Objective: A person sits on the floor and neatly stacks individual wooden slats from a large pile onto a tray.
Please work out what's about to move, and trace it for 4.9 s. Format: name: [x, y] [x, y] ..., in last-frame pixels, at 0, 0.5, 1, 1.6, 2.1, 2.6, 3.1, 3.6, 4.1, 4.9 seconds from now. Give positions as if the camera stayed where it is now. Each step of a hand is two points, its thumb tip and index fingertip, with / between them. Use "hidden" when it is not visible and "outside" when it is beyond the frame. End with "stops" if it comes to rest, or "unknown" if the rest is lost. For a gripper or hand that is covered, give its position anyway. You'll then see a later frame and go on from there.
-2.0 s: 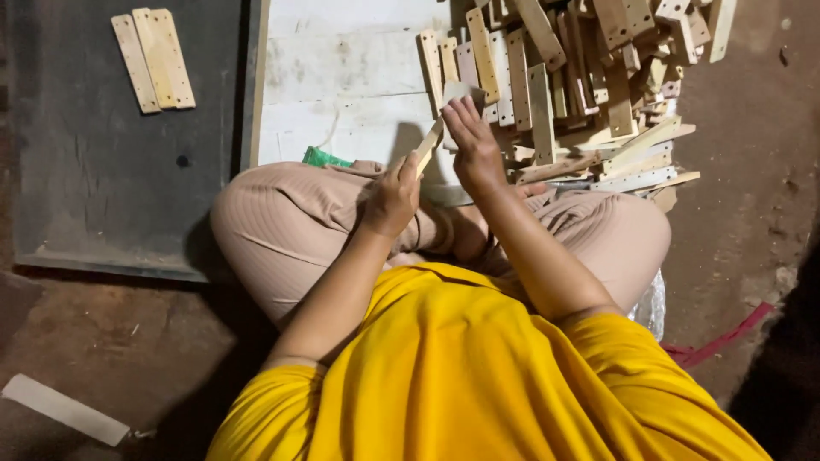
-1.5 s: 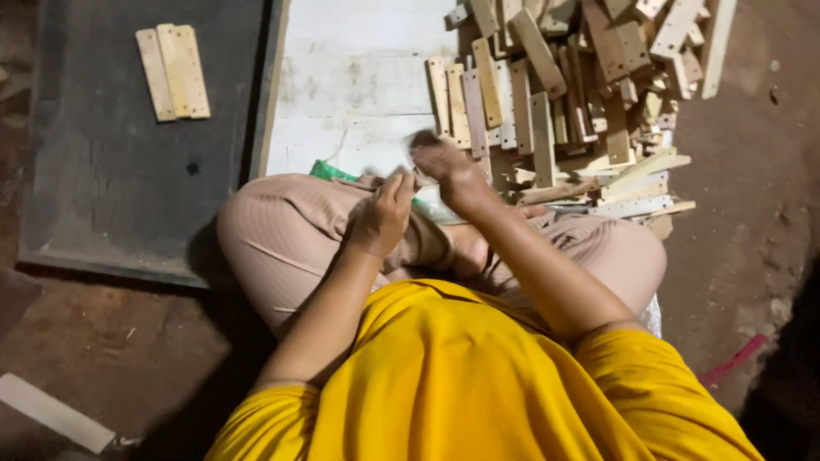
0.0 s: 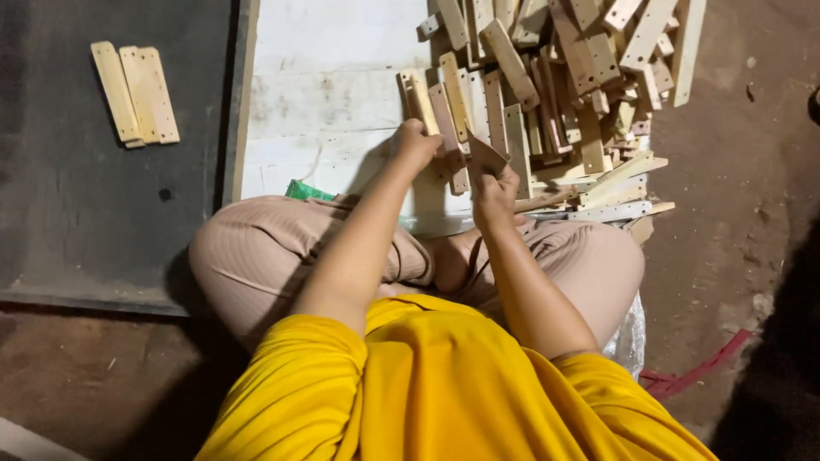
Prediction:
sandpaper sheet: [486, 156] [432, 131] [395, 189] [404, 172] [409, 166] [409, 162] [397, 171] [423, 147] [400, 171] [419, 151]
pale wooden slat: [425, 108] [408, 186] [398, 173] [388, 183] [389, 183] [387, 195] [391, 181] [396, 200] [391, 194] [394, 200]
left hand: [440, 140]/[430, 138] [397, 215]/[409, 205] [385, 204]/[390, 196] [392, 204]/[388, 183] [384, 205]/[384, 184] [381, 185]/[394, 179] [385, 178]/[394, 198] [385, 179]/[402, 212] [384, 181]/[391, 183] [391, 192]/[396, 194]
right hand: [480, 175]/[471, 159] [434, 164]/[415, 133] [391, 227]/[384, 198] [419, 197]/[390, 170] [422, 190]/[393, 168] [408, 181]/[391, 156] [420, 204]/[382, 175] [432, 178]/[409, 148] [398, 212]/[387, 181] [433, 182]/[405, 153]

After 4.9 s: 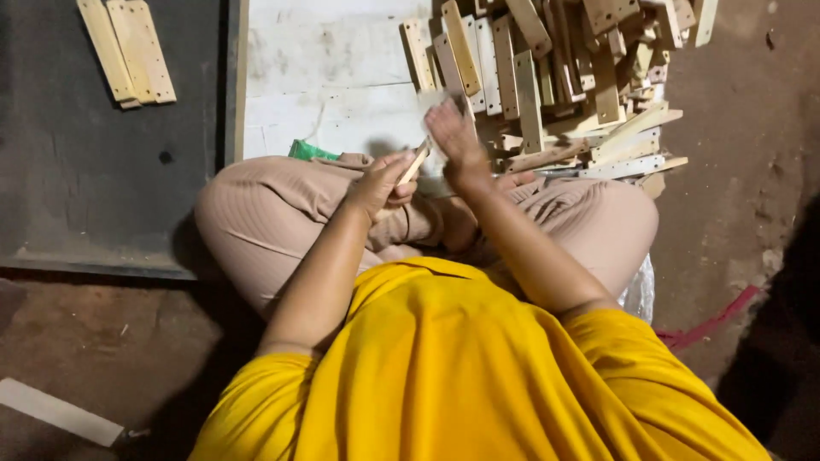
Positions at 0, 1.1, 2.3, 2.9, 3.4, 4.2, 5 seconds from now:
sandpaper sheet: [439, 113] [440, 125] [440, 113] [447, 113] [438, 116] [413, 141] [449, 128]
left hand: [409, 156]/[415, 159] [422, 177]/[424, 169] [403, 178]/[412, 177] [423, 177]/[418, 157] [426, 181]/[418, 152] [409, 159]/[409, 170] [420, 180]/[409, 176]
right hand: [453, 147]/[426, 114] [450, 135]/[424, 120] [461, 150]/[431, 115] [460, 140]/[434, 110] [457, 133]/[433, 115] [429, 179]/[411, 143] [468, 147]/[435, 122]

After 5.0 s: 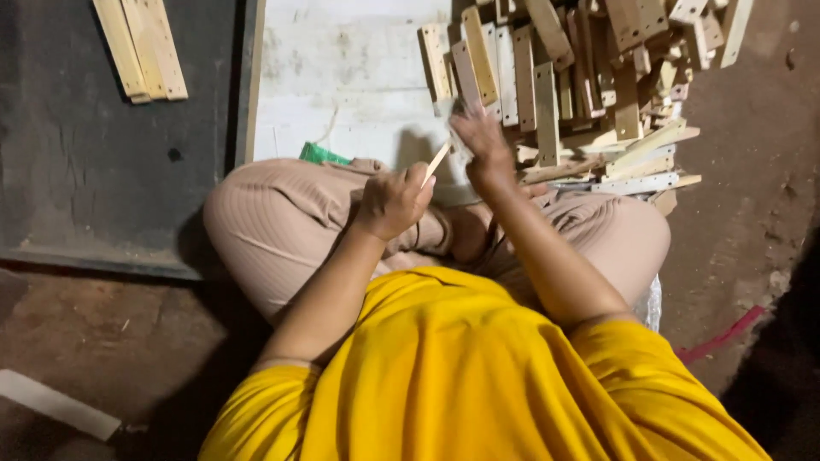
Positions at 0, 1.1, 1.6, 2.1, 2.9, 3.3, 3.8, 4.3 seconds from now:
sandpaper sheet: [463, 128] [293, 112] [508, 116] [504, 102] [414, 142] [422, 151] [464, 87] [448, 100]
pale wooden slat: [437, 160] [125, 44] [143, 41] stops
pale wooden slat: [436, 64] [436, 64] [436, 64] [443, 66] [426, 129] [427, 138] [439, 147] [423, 165]
left hand: [431, 181]/[420, 176] [145, 84]/[149, 92] [454, 109]/[436, 99] [450, 109]/[433, 101] [408, 170]/[413, 163] [416, 173]/[409, 158] [427, 166]/[427, 152] [410, 157]/[415, 173]
right hand: [480, 148]/[449, 121] [326, 143]/[277, 115] [503, 133]/[500, 127] [499, 101]/[493, 103] [411, 183]/[406, 146] [423, 170]/[415, 141] [473, 125]/[450, 90] [440, 123]/[432, 101]

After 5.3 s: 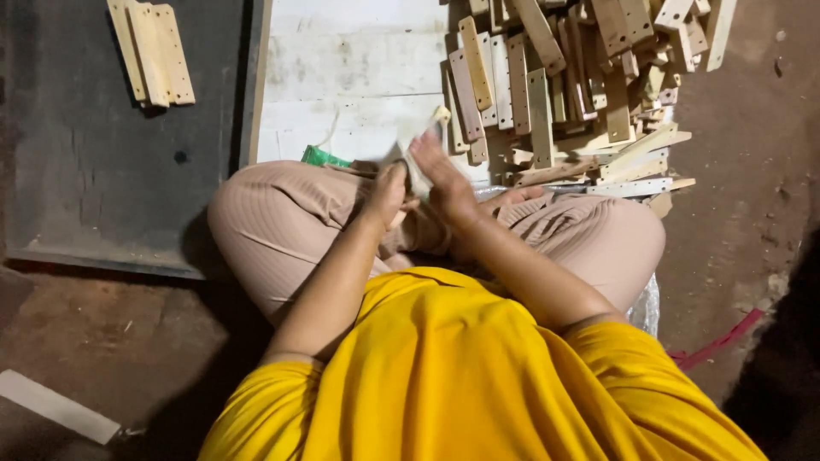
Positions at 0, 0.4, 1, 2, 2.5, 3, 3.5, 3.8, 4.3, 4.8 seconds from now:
sandpaper sheet: [423, 154] [409, 160] [446, 131] [440, 141] [445, 154] [416, 168] [431, 154] [419, 165] [448, 127] [438, 160]
pale wooden slat: [420, 154] [408, 158] [416, 173] [410, 170] [395, 130] [415, 168] [416, 177] [420, 159] [422, 179] [413, 180]
left hand: [410, 160]/[413, 174] [393, 171]/[400, 184] [406, 162]/[422, 175] [406, 160]/[416, 154] [404, 151]/[408, 154] [410, 188]/[411, 192] [417, 187]/[417, 196] [417, 191]/[413, 183] [423, 194]/[417, 175] [423, 189]/[427, 181]
right hand: [422, 154]/[414, 134] [397, 202]/[400, 163] [449, 154]/[429, 126] [446, 149]/[428, 127] [444, 154]/[442, 149] [432, 181]/[403, 160] [446, 164]/[418, 141] [427, 185]/[410, 161] [459, 149]/[434, 128] [447, 180]/[424, 149]

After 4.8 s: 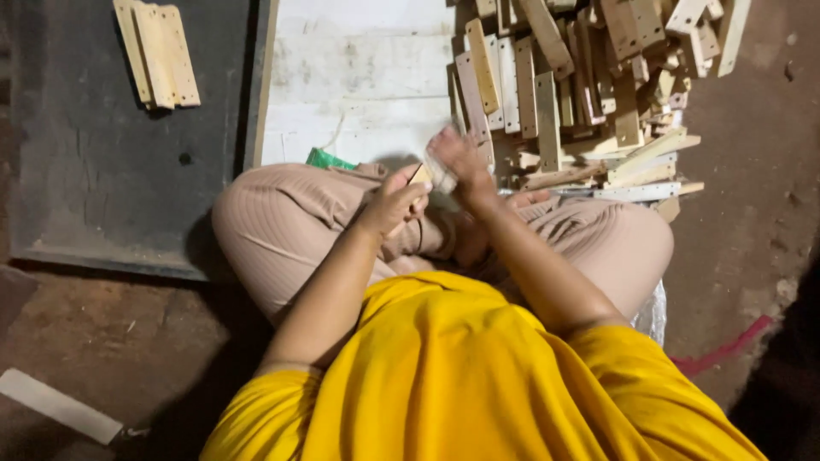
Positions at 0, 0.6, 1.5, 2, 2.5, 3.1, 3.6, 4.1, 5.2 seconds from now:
sandpaper sheet: [445, 156] [443, 156] [423, 164] [453, 140] [439, 121] [404, 169] [536, 121] [523, 115] [428, 158]
pale wooden slat: [420, 177] [417, 178] [424, 157] [423, 167] [336, 117] [115, 49] [109, 62] stops
yellowish wooden slat: [482, 67] [482, 67] [482, 67] [482, 67] [482, 67] [482, 67] [482, 67] [468, 26] [424, 201]
pinkish wooden slat: [471, 97] [471, 97] [471, 97] [471, 97] [471, 97] [471, 97] [471, 97] [468, 101] [445, 100]
left hand: [429, 186]/[433, 177] [423, 191]/[429, 177] [425, 187]/[420, 168] [419, 188]/[431, 169] [333, 149]/[324, 130] [146, 79]/[115, 58] [433, 74]/[422, 53] [466, 46]/[455, 37] [417, 175]/[420, 185]
right hand: [453, 177]/[431, 144] [453, 164]/[431, 143] [436, 194]/[406, 158] [477, 157]/[445, 134] [449, 129]/[418, 103] [431, 191]/[394, 162] [530, 140]/[538, 129] [522, 124]/[520, 117] [436, 174]/[426, 152]

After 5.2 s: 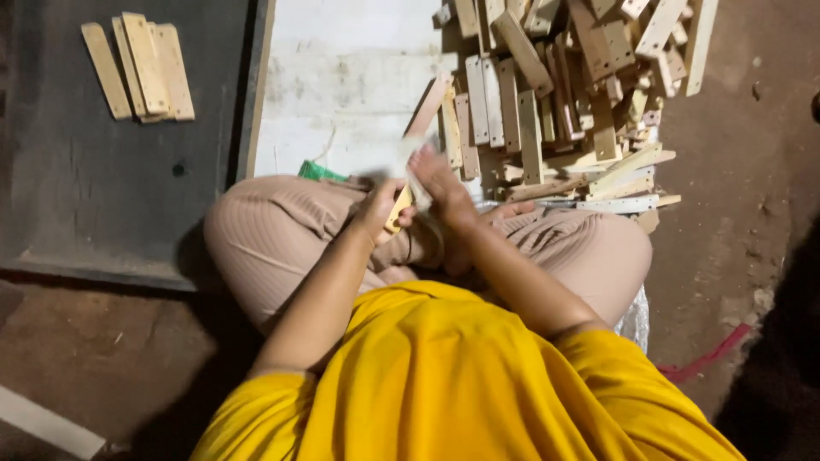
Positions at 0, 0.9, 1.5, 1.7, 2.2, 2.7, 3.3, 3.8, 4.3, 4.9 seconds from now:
sandpaper sheet: [413, 166] [400, 178] [415, 166] [429, 142] [448, 141] [410, 158] [429, 144] [420, 157] [428, 151] [442, 151]
yellowish wooden slat: [402, 202] [401, 166] [411, 169] [404, 181] [417, 177] [414, 163] [413, 179] [407, 187] [406, 190] [412, 182]
left hand: [403, 183]/[406, 193] [390, 184]/[394, 188] [399, 210]/[393, 195] [403, 197]/[403, 203] [401, 176]/[406, 194] [402, 189]/[397, 199] [415, 189]/[417, 194] [408, 200]/[416, 200] stops
right hand: [422, 182]/[410, 161] [415, 202]/[389, 182] [412, 188]/[395, 163] [444, 163]/[420, 139] [453, 154]/[434, 137] [427, 192]/[399, 173] [447, 171]/[416, 153] [440, 173]/[412, 159] [446, 173]/[417, 155] [449, 169]/[433, 153]

